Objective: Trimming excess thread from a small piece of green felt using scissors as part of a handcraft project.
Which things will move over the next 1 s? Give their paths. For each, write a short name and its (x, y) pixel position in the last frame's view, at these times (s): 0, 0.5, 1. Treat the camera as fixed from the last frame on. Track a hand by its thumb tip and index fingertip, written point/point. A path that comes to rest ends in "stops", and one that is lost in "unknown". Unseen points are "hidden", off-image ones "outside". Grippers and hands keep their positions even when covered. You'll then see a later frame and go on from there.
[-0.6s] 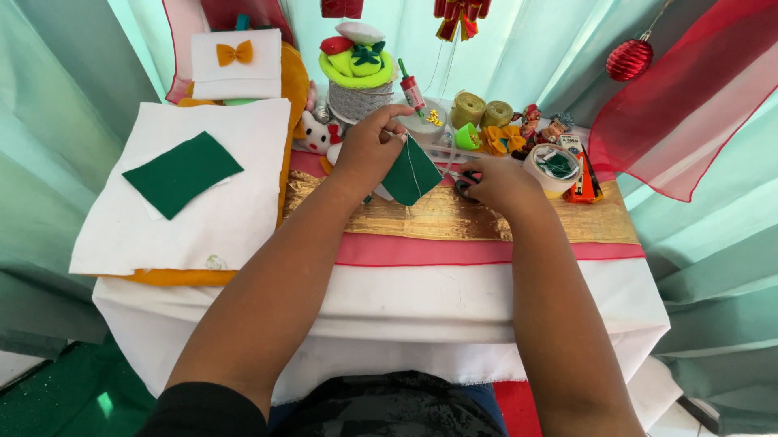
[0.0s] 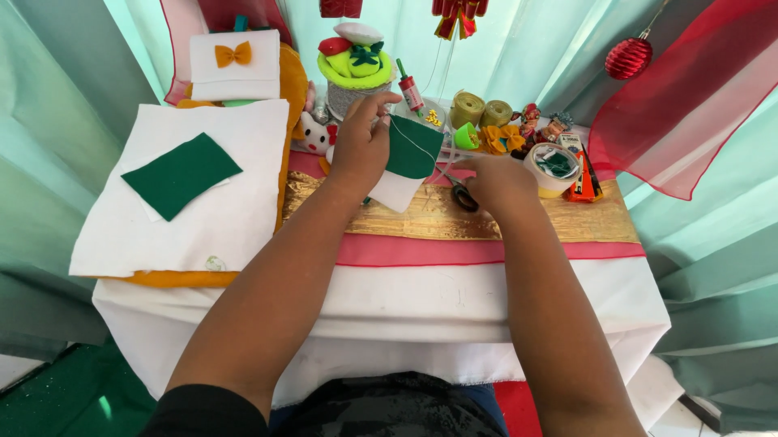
green and white felt piece with thread: (408, 160) (412, 154) (426, 162)
right hand: (468, 181)/(455, 168) (423, 164)/(418, 166) (436, 148)/(433, 161)

